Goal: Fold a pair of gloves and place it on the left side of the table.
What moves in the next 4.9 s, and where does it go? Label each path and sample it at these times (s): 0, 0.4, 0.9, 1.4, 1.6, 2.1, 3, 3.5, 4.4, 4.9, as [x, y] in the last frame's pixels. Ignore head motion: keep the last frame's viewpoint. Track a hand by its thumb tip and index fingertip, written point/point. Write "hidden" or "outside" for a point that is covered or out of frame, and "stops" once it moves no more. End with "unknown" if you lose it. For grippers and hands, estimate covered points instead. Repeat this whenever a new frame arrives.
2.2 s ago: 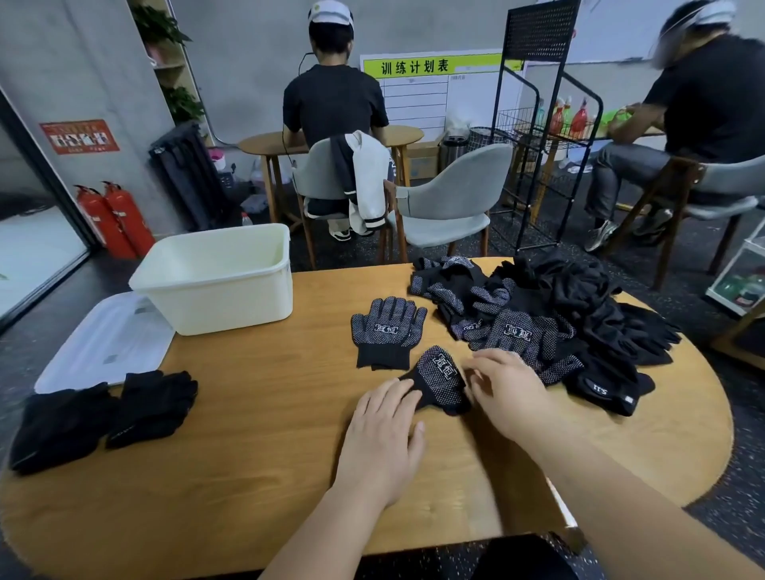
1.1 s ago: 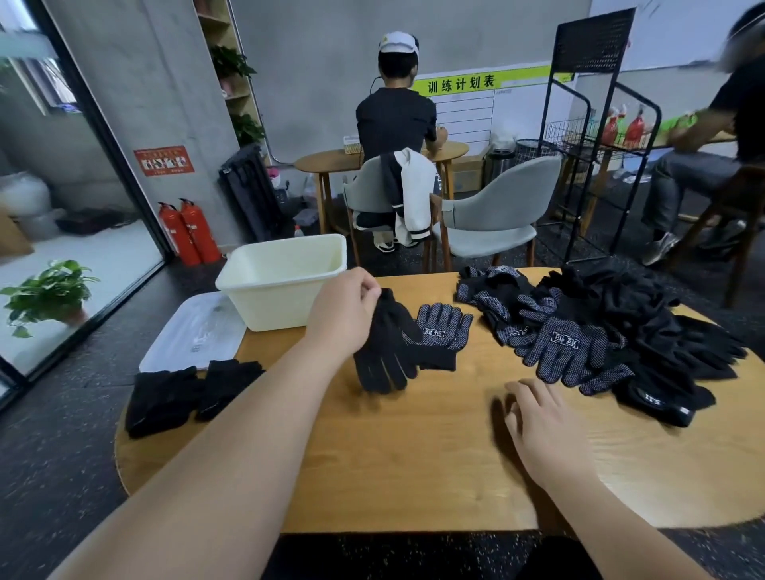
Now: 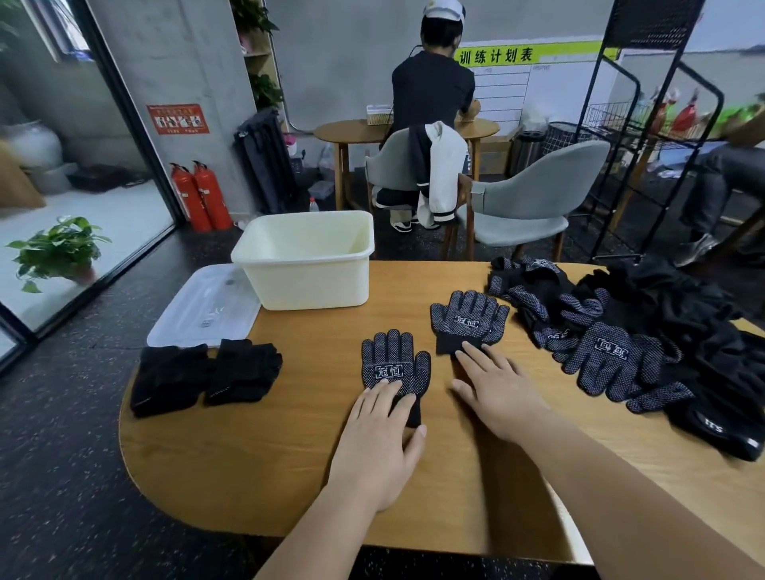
black dotted work glove: [396, 372] [395, 382] [395, 382] [395, 382] [395, 382] [395, 382] [389, 410] [388, 426] [404, 443] [443, 428]
black dotted work glove: [467, 322] [471, 320] [477, 406] [473, 426] [473, 426] [462, 424] [482, 446] [485, 465] [483, 466] [489, 538]
left hand: [421, 420]/[412, 386] [420, 421]/[412, 388] [414, 432]/[413, 417] [451, 461]/[461, 421] [453, 462]/[460, 426] [442, 439]/[423, 385] [425, 447]/[408, 398] [407, 473]/[405, 462] [431, 465]/[432, 466] [428, 460]/[426, 434]
right hand: [454, 378]/[460, 348] [489, 331]/[490, 306] [477, 459]/[479, 462] [473, 390]/[484, 357] [469, 367]/[480, 341] [450, 400]/[462, 376] [448, 446]/[463, 401] [467, 484]/[463, 470] [449, 490]/[457, 473] [475, 420]/[470, 411]

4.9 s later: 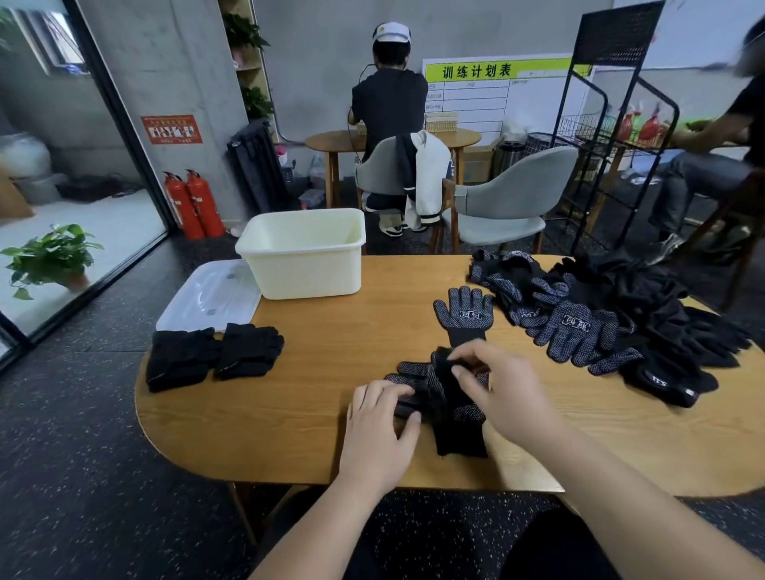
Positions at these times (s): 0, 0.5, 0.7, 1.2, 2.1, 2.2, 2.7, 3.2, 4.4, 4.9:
black dotted work glove: [428, 380] [461, 361] [477, 310] [455, 385] [456, 393] [457, 391] [450, 391] [445, 388] [455, 410] [457, 404]
black dotted work glove: [460, 421] [460, 421] [460, 421] [460, 421] [460, 421] [460, 421] [460, 421] [460, 421] [455, 404] [463, 403]
left hand: [417, 411]/[414, 392] [441, 428]/[426, 386] [443, 427]/[426, 388] [450, 435]/[422, 383] [455, 445]/[420, 377] [452, 446]/[428, 376] [459, 450]/[435, 394] [444, 418]/[426, 390] [448, 438]/[435, 390] [450, 448]/[444, 440]
right hand: [455, 372]/[450, 364] [472, 318]/[464, 299] [479, 300]/[473, 286] [465, 415]/[457, 404] [469, 454]/[459, 443] [468, 442]/[459, 434] [446, 391]/[445, 363] [427, 381]/[436, 352] [473, 422]/[473, 400] [458, 464]/[465, 442]

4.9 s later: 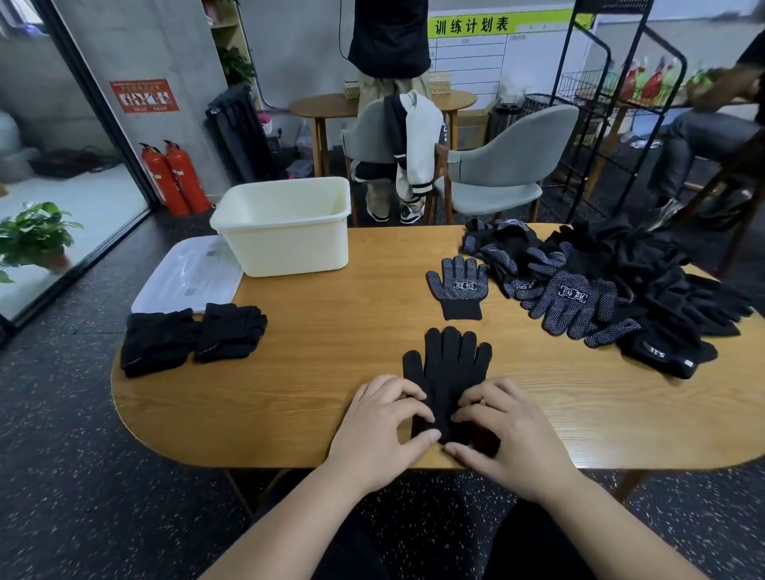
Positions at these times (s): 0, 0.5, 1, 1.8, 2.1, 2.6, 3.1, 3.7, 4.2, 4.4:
black dotted work glove: [447, 383] [446, 377] [449, 387] [448, 374] [447, 374] [424, 382] [399, 374] [403, 372] [304, 378] [250, 394]
black dotted work glove: [447, 392] [446, 387] [449, 391] [448, 376] [447, 376] [423, 384] [401, 377] [406, 374] [304, 380] [250, 396]
left hand: [440, 428]/[434, 420] [443, 429]/[436, 397] [429, 406]/[428, 395] [424, 371]/[429, 359] [462, 428]/[447, 369] [413, 407]/[409, 366] [401, 402]/[398, 361] [405, 401]/[404, 365] [301, 403]/[301, 372] [242, 421]/[244, 393]
right hand: [448, 444]/[456, 420] [461, 417]/[458, 408] [470, 430]/[471, 391] [463, 368]/[478, 363] [464, 369]/[459, 350] [446, 391]/[434, 374] [420, 405]/[411, 372] [430, 400]/[421, 367] [319, 411]/[310, 375] [273, 425]/[260, 389]

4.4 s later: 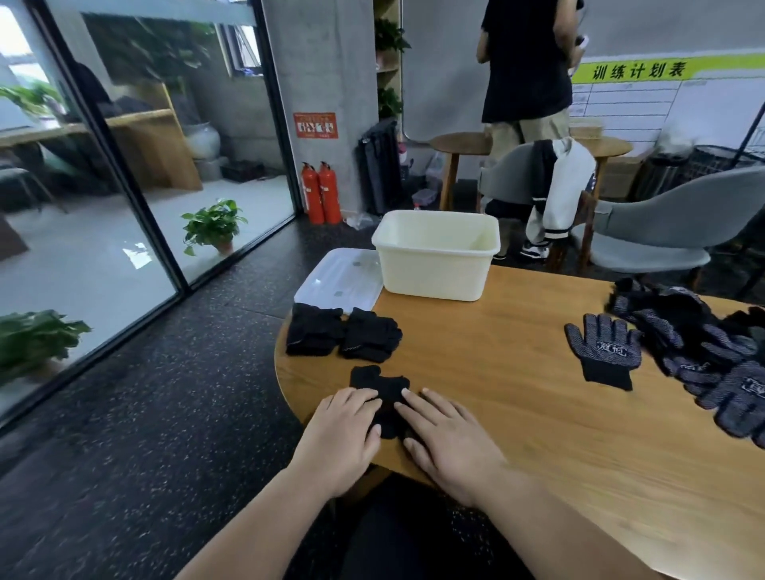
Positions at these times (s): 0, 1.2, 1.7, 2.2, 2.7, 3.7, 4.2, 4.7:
black dotted work glove: [381, 398] [303, 368] [311, 385] stops
black dotted work glove: [382, 401] [303, 368] [311, 387] stops
black dotted work glove: [605, 350] [605, 350] [605, 350] [605, 350] [604, 369] [598, 384] [589, 368] [564, 369]
black dotted work glove: [741, 395] [741, 395] [741, 395] [741, 395] [764, 399] [715, 418] [689, 397] [633, 404]
left hand: [378, 421]/[379, 396] [346, 389]/[342, 367] [498, 403]/[492, 375] [582, 420]/[575, 393] [612, 429]/[609, 399] [594, 438]/[588, 423] [591, 427]/[574, 399] [572, 421]/[556, 419]
right hand: [407, 434]/[398, 397] [370, 400]/[368, 366] [534, 403]/[535, 372] [603, 418]/[600, 398] [683, 415]/[710, 413] [687, 425]/[702, 414] [702, 408]/[700, 399] [628, 425]/[627, 420]

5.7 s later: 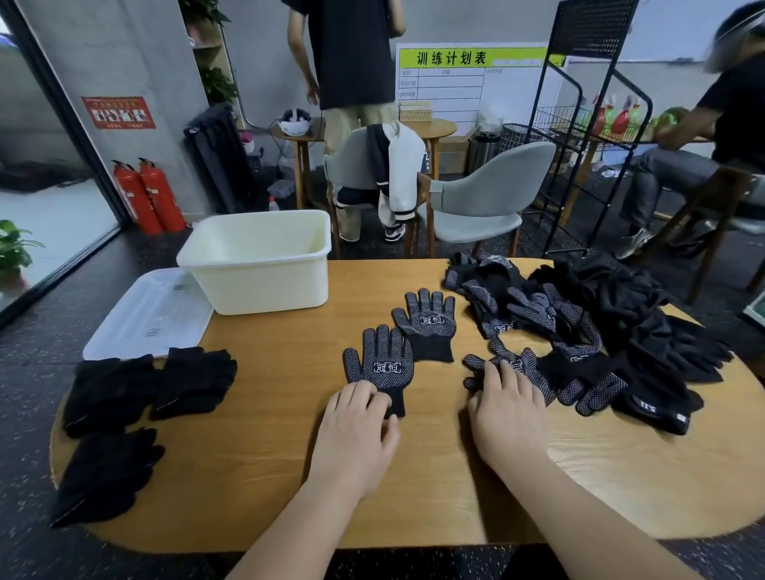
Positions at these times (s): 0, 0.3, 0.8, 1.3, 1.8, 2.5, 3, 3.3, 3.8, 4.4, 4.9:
black dotted work glove: [381, 367] [380, 369] [380, 369] [380, 369] [380, 369] [380, 369] [380, 369] [380, 369] [380, 369] [382, 373] [414, 432]
black dotted work glove: [508, 368] [488, 375] [473, 388] [456, 339] [428, 333] stops
black dotted work glove: [531, 310] [531, 310] [531, 310] [531, 310] [531, 310] [528, 310] [491, 337] [489, 333] [497, 335] [492, 373] [493, 376]
left hand: [390, 413]/[387, 409] [388, 417]/[385, 413] [388, 418]/[385, 410] [388, 416]/[386, 413] [389, 417]/[386, 414] [391, 415]/[386, 412] [390, 417]/[385, 413] [390, 417]/[386, 413] [390, 416]/[385, 412] [393, 420]/[388, 421] [426, 488]/[420, 493]
right hand: [480, 400]/[492, 371] [506, 406]/[510, 383] [501, 411]/[495, 395] [464, 282]/[460, 260] [445, 369]/[445, 350] [524, 337]/[533, 325] [501, 387]/[501, 373] [497, 383]/[494, 356] [509, 315]/[504, 306] [496, 397]/[500, 394] [504, 397]/[504, 397]

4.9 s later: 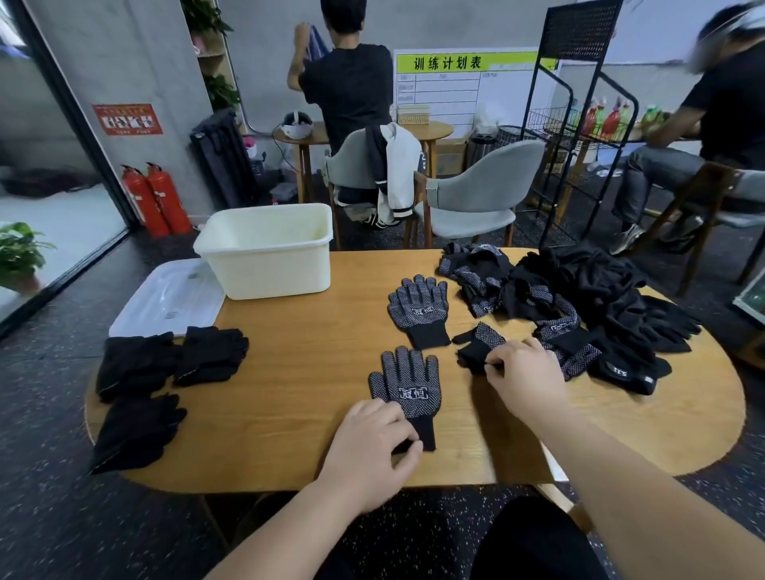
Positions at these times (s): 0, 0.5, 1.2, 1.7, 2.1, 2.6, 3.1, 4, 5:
black dotted work glove: [409, 395] [414, 400] [414, 400] [414, 400] [437, 379] [439, 388] stops
black dotted work glove: [480, 347] [428, 332] [335, 357] [334, 352] [347, 378] [350, 373] [353, 336] [357, 378] [358, 386]
left hand: [419, 436]/[414, 443] [401, 325]/[389, 276] [356, 396]/[349, 386] [353, 393]/[353, 381] [355, 403]/[354, 398] [351, 409]/[353, 401] [342, 289]/[346, 293] [388, 396]/[374, 358] [369, 420]/[369, 411]
right hand: [490, 365]/[491, 365] [426, 303]/[426, 306] [416, 353]/[426, 334] [411, 333]/[421, 311] [426, 373]/[433, 358] [435, 391]/[424, 382] [450, 382]/[435, 380] [420, 398]/[422, 363] [435, 413]/[437, 409]

